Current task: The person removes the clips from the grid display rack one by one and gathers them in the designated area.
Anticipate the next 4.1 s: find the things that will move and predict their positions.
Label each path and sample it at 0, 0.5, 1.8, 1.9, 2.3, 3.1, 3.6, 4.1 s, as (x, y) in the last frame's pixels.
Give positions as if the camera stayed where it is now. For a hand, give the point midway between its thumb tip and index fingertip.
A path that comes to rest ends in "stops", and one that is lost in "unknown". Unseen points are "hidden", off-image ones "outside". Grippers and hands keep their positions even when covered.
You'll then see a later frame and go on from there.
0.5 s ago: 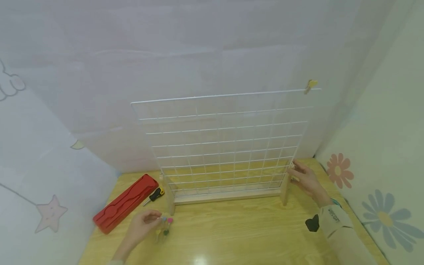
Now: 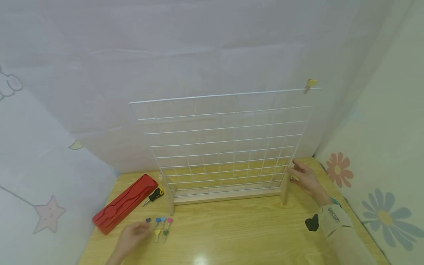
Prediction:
left hand: (144, 229) (143, 233) (145, 231) (143, 231) (141, 221) (184, 187) (214, 163) (246, 139)

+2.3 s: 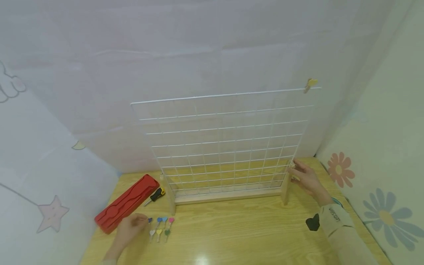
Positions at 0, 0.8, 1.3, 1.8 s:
left hand: (142, 220) (185, 186) (215, 162) (246, 138)

